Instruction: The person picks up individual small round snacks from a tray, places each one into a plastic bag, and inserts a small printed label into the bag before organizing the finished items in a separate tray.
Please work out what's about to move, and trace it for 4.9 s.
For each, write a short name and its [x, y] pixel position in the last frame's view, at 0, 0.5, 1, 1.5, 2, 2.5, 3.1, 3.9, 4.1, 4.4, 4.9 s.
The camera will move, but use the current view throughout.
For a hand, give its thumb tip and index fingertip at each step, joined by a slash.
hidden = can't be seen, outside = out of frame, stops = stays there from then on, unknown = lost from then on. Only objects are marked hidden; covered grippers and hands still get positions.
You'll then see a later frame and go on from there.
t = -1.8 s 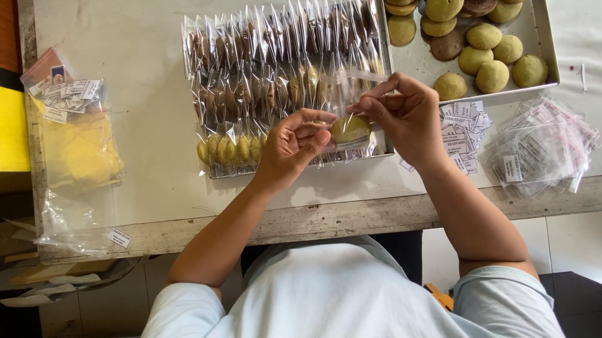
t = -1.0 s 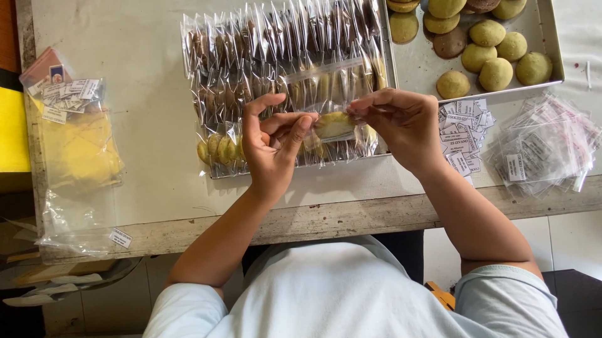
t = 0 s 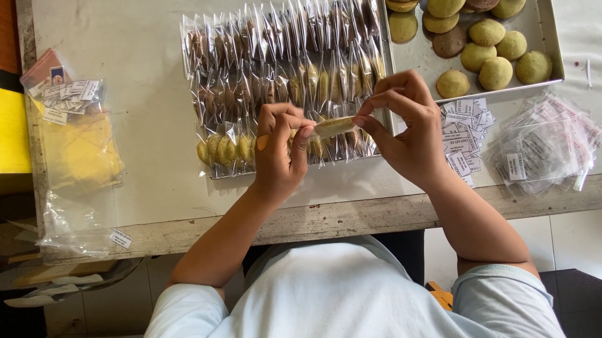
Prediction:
green cookie in clear bag: [335, 126] [354, 125] [373, 116] [375, 134] [382, 132] [388, 132] [379, 135] stops
empty clear bag with label: hidden hidden hidden hidden hidden hidden [537, 154] [551, 137] [559, 128] [335, 146] [337, 99]
left hand: [306, 125]/[311, 124] [339, 153]/[302, 92] [341, 150]/[296, 90] [325, 140]/[292, 85] [323, 137]/[300, 88] [320, 134]/[300, 88] [319, 134]/[306, 95] [315, 135]/[302, 94] [329, 156]/[305, 95] [329, 147]/[331, 127] [309, 119]/[296, 103]
right hand: [357, 109]/[365, 113] [364, 105]/[369, 102] [380, 116]/[377, 92] [375, 127]/[374, 105] [383, 120]/[383, 106] [370, 122]/[375, 111] [543, 130]/[580, 114] unknown

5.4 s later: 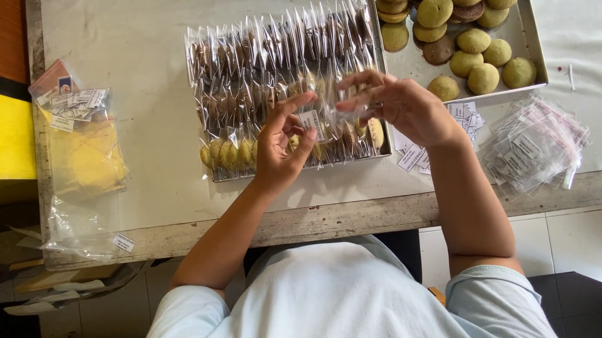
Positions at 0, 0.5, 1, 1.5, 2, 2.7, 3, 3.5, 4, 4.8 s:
empty clear bag with label: [329, 108] [349, 116] [351, 115] [350, 117] [357, 122] [357, 127] [359, 123] [357, 125] [333, 108] [341, 107]
left hand: [313, 130]/[308, 97] [325, 152]/[317, 101] [324, 150]/[320, 101] [323, 150]/[319, 101] [326, 152]/[325, 101] [329, 155]/[329, 105] [330, 156]/[330, 107] [331, 154]/[331, 108] [316, 136]/[311, 102] [308, 130]/[285, 95]
right hand: [382, 79]/[347, 110] [349, 122]/[348, 110] [355, 115]/[349, 113] [349, 130]/[340, 120] [348, 135]/[336, 132] [338, 139]/[336, 134] [337, 133]/[342, 131] [335, 133]/[338, 130] [524, 12]/[590, 8] [361, 104]/[368, 96]

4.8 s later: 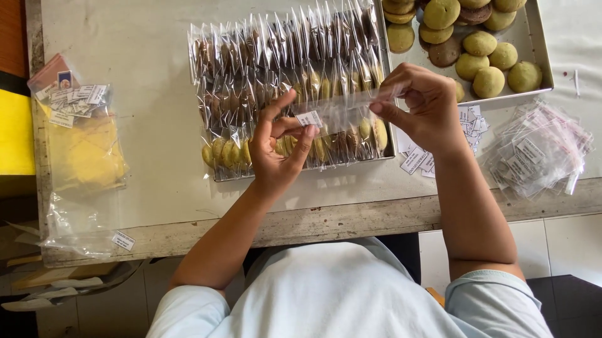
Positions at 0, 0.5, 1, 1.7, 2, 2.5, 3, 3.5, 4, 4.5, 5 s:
empty clear bag with label: [346, 110] [344, 106] [346, 125] [341, 120] [343, 125] [344, 128] [342, 126] [336, 117] [336, 113] [354, 75] [353, 75]
left hand: [312, 133]/[289, 96] [313, 131]/[307, 109] [315, 132]/[319, 126] [308, 133]/[312, 121] [316, 134]/[321, 118] [329, 144]/[325, 121] [324, 134]/[324, 120] [314, 128]/[316, 120] [313, 127]/[315, 118] [282, 128]/[296, 94] [288, 137]/[292, 159]
right hand: [366, 107]/[373, 99] [364, 109]/[366, 98] [387, 137]/[355, 134] [358, 130]/[343, 124] [351, 133]/[334, 133] [351, 127]/[328, 123] [346, 134]/[325, 129] [347, 125]/[341, 111] [354, 126]/[351, 118] [377, 85]/[376, 70] [378, 83]/[374, 74]

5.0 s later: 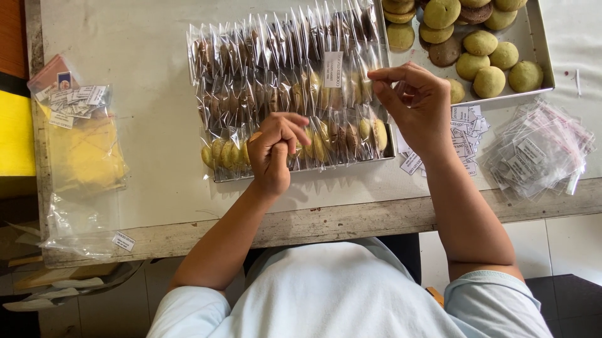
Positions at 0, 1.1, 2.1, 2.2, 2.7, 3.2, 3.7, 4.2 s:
left hand: [287, 138]/[291, 160] [292, 141]/[300, 161] [302, 140]/[310, 131] [302, 140]/[310, 131] [303, 141]/[312, 134] [304, 145]/[313, 137] [302, 144]/[313, 137] [292, 143]/[306, 159]

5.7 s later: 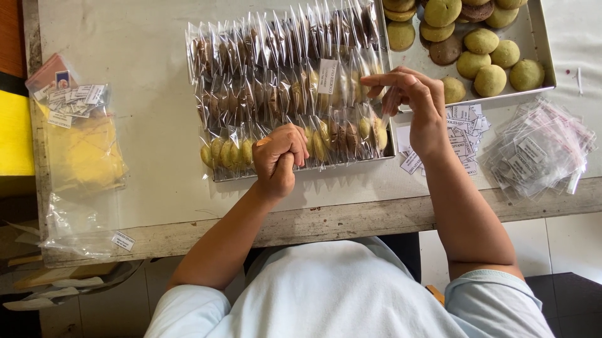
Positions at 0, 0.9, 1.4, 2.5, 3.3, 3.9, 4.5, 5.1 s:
empty clear bag with label: [350, 82] [352, 87] [353, 88] [336, 117] [327, 115] [319, 107] stops
round brown cookie: [477, 11] [477, 11] [477, 11] [477, 11] [480, 12] [481, 13] [499, 7] [492, 34]
left hand: [295, 144]/[300, 167] [296, 144]/[302, 166] [296, 143]/[304, 166] [316, 129]/[314, 97] [304, 122]/[305, 111] [292, 116]/[292, 103] [294, 116]/[294, 104] [295, 117]/[297, 105]
right hand: [407, 77]/[368, 81] [409, 78]/[373, 88] [409, 78]/[376, 92] [361, 120]/[343, 113] [435, 51]/[434, 49] [475, 19]/[478, 13] [511, 4]/outside [496, 11]/[509, 11]

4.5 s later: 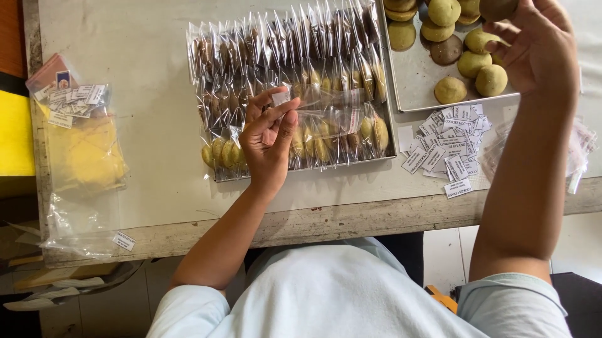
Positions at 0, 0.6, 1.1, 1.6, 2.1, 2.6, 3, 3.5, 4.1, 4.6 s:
round brown cookie: [499, 8] [492, 34] [496, 24] [509, 11] [500, 21] [497, 30] [497, 31] [494, 25] [494, 24] [502, 20]
right hand: [510, 5]/outside [495, 12]/[508, 12] [523, 7]/[504, 18] [533, 10]/[509, 1] [490, 28]/outside [482, 25]/[505, 6] [497, 20]/[505, 10] [482, 25]/[502, 15] [489, 32]/[501, 17] [511, 12]/[513, 10]

